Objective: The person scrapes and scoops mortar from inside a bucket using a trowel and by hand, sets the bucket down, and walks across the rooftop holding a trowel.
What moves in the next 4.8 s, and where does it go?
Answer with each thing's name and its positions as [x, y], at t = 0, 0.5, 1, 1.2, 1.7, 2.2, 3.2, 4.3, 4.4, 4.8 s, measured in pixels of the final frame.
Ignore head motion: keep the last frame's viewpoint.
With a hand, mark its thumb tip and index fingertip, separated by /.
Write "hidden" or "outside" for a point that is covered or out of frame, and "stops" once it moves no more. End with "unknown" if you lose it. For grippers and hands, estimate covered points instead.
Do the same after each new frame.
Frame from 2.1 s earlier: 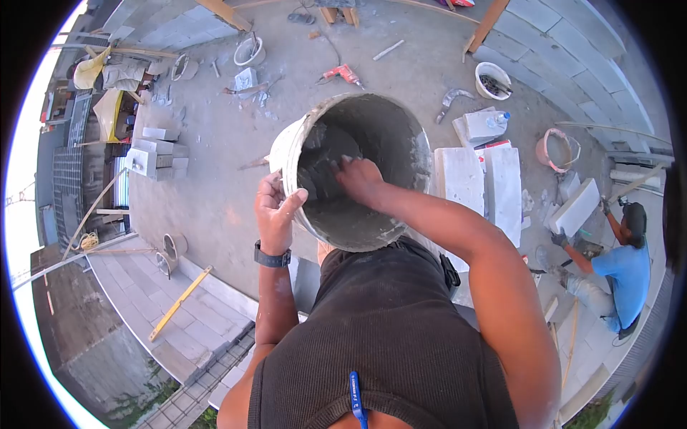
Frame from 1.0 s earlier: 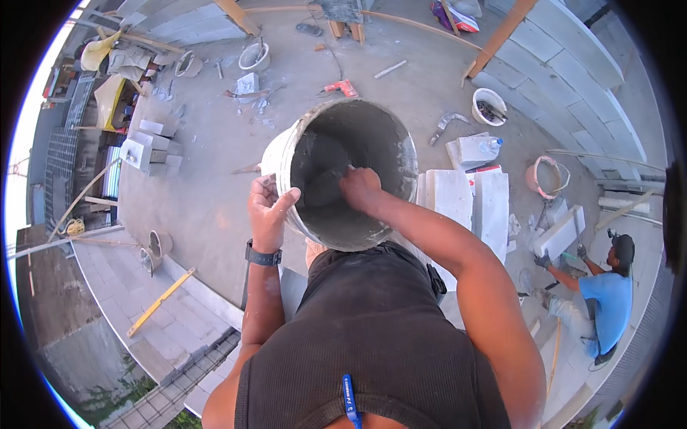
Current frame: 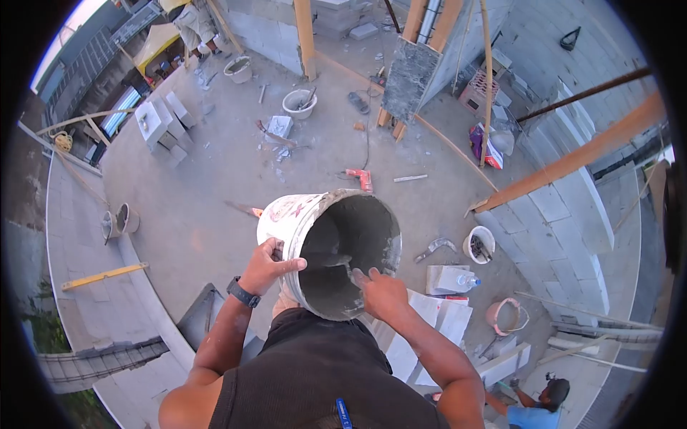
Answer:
large white plastic mortar bucket: [328, 250] [286, 134] [277, 89] [290, 77] [315, 58] [329, 40] [331, 35] outside outside outside
mortar-coated trowel with pale handle: [339, 263] [340, 129] [371, 73] [368, 78] [378, 68] [394, 47] [366, 47] [309, 12] [304, 9] outside
left hand: [301, 265]/[291, 247] [278, 145]/[273, 143] [268, 89]/[263, 99] [276, 79]/[268, 85] [303, 45]/[295, 56] [318, 27]/[313, 35] [338, 27]/[327, 32] outside outside outside
right hand: [369, 294]/[362, 278] [350, 151]/[359, 140] [364, 88]/[366, 94] [362, 87]/[367, 90] [371, 74]/[373, 76] [388, 51]/[390, 53] [368, 49]/[370, 50] [310, 11]/[313, 13] [304, 8]/[308, 10] outside

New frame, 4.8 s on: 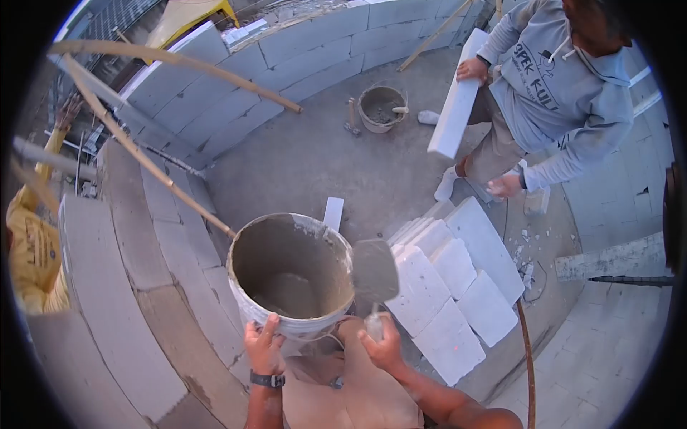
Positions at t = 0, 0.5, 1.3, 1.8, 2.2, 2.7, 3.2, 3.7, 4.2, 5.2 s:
large white plastic mortar bucket: [291, 279] [290, 137] [346, 85] [375, 94] [381, 108] [380, 97] [383, 95] [385, 89] [382, 90] [390, 93]
mortar-coated trowel with pale handle: [375, 287] [360, 216] hidden hidden hidden [384, 152] [381, 149] [405, 132] [403, 133] [394, 146]
left hand: [271, 318]/[264, 318] [269, 156]/[272, 167] outside/[348, 38] [364, 26]/[375, 49] [384, 64]/[384, 71] [394, 69]/[387, 72] [398, 72]/[392, 71] [394, 69]/[386, 74] [392, 70]/[383, 78] [403, 75]/[398, 75]
right hand: [360, 334]/[371, 323] [343, 214]/[339, 216] [316, 188]/[308, 187] [359, 170]/[350, 170] [377, 156]/[369, 157] [378, 139]/[372, 139] [377, 135]/[358, 141] [393, 111]/[379, 115] [394, 114]/[381, 121] [385, 130]/[376, 131]

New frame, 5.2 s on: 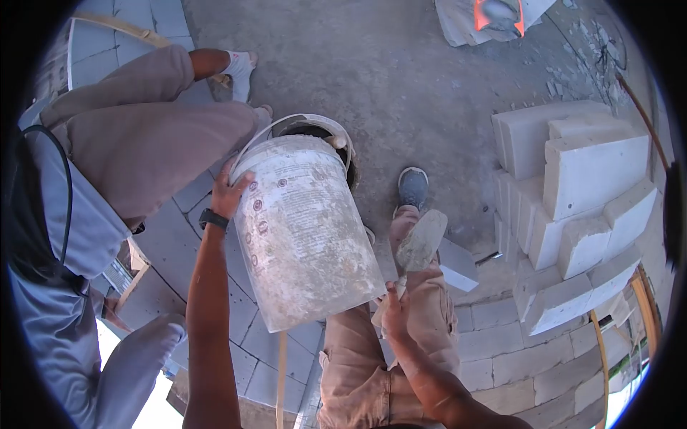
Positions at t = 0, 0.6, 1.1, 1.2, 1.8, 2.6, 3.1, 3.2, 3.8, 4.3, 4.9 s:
large white plastic mortar bucket: [305, 231] [323, 243] [304, 238] [303, 238] [296, 243] [286, 230] [291, 249] [296, 260] [320, 283] [309, 290] [313, 280]
mortar-coated trowel with pale handle: [414, 255] [434, 257] [423, 238] [434, 222] [316, 158] [321, 204] [328, 252] [313, 228] [318, 191] [331, 254] [349, 264]
left hand: [248, 171]/[243, 163] [272, 197]/[251, 178] [301, 242]/[276, 222] [298, 250]/[272, 232] [313, 267]/[290, 261] [308, 254]/[287, 258] [318, 293]/[298, 300] [321, 306]/[305, 311] [341, 327]/[329, 330] [333, 311]/[308, 312] [335, 294]/[318, 294]
right hand: [392, 283]/[385, 282] [410, 280]/[403, 276] [401, 273]/[406, 271] [412, 254]/[418, 252] [352, 188]/[361, 171] [343, 184]/[344, 179] [337, 239]/[349, 225] [324, 222]/[332, 204] [348, 211]/[338, 194] [352, 263]/[338, 250] [362, 232]/[366, 226]

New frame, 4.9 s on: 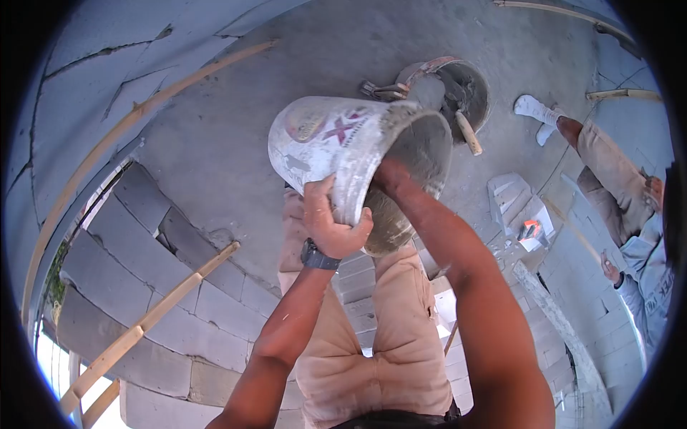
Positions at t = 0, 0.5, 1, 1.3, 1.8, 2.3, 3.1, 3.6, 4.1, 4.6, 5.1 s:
large white plastic mortar bucket: [360, 161] [366, 172] [307, 167] [285, 150] [257, 156] [257, 161] [291, 151] [257, 171] [253, 184] [263, 192] [268, 179]
mortar-coated trowel with pale handle: [372, 189] [359, 206] [459, 147] [451, 135] [299, 87] [316, 192] [464, 148] [349, 146] [300, 177] [262, 205] [414, 169]
left hand: [363, 211]/[330, 178] [349, 232]/[323, 200] [265, 233]/[231, 213] [241, 200]/[214, 185] [260, 196]/[216, 150] [272, 196]/[228, 154] [250, 184]/[212, 143] [249, 198]/[216, 141] [278, 229]/[249, 180] [257, 245]/[223, 190] [221, 219]/[193, 166]
right hand: [372, 165]/[373, 164] [377, 215]/[369, 212] [449, 196]/[464, 176] [434, 183]/[452, 167] [355, 105]/[327, 82] [323, 198]/[327, 188] [438, 202]/[459, 187] [387, 194]/[395, 170] [286, 167]/[289, 157] [268, 225]/[266, 213] [395, 228]/[403, 207]

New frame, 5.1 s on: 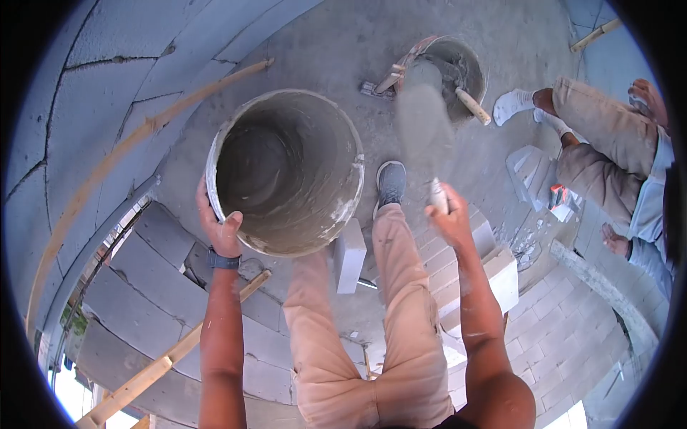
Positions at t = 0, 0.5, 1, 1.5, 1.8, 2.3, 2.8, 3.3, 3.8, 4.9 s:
large white plastic mortar bucket: [284, 173] [304, 160] [282, 164] [270, 170] [259, 177] [258, 182] [280, 185] [291, 184] [288, 204] [322, 208]
mortar-coated trowel with pale handle: [428, 145] [422, 123] [420, 156] [386, 212] [368, 236] [254, 148] [281, 144] [265, 143] [256, 147] [287, 164]
left hand: [240, 214]/[208, 173] [262, 196]/[227, 157] [257, 189]/[221, 148] [248, 191]/[224, 141] [220, 195]/[205, 149] [220, 196]/[208, 147] [234, 196]/[227, 143] [236, 199]/[217, 151] [243, 216]/[224, 162] [299, 225]/[277, 168]
right hand: [424, 208]/[427, 187] [409, 161]/[426, 152] [399, 194]/[401, 193] [380, 232]/[379, 244] [347, 285]/[368, 264] [258, 177]/[263, 171] [276, 161]/[280, 156] [270, 169]/[266, 164] [257, 168]/[255, 165] [285, 189]/[280, 180]

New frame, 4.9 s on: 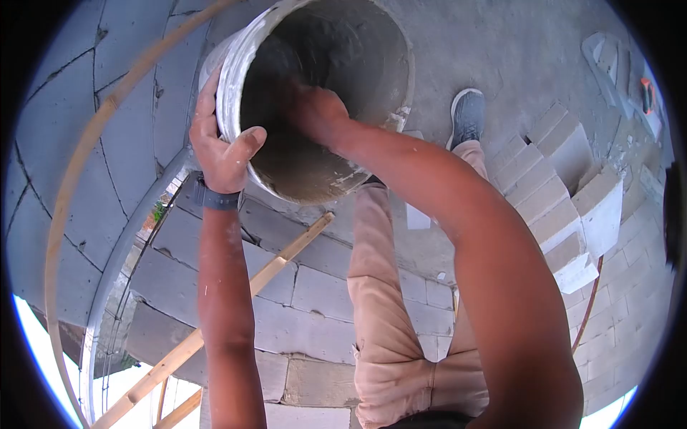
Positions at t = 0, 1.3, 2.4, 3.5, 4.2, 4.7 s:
large white plastic mortar bucket: [309, 97] [319, 76] [334, 50] [319, 22] [293, 45] [286, 72]
mortar-coated trowel with pale handle: [286, 73] hidden [374, 64] outside [474, 48] [342, 23]
left hand: [263, 128]/[226, 66] [335, 131]/[289, 55] [285, 84]/[227, 57] [247, 46]/[216, 26] [228, 73]/[196, 47] [298, 102]/[246, 42]
right hand: [291, 103]/[285, 95] [329, 80]/[332, 67] [441, 136]/[423, 99] [505, 48]/[500, 17] [487, 96]/[495, 65] [358, 44]/[352, 40]

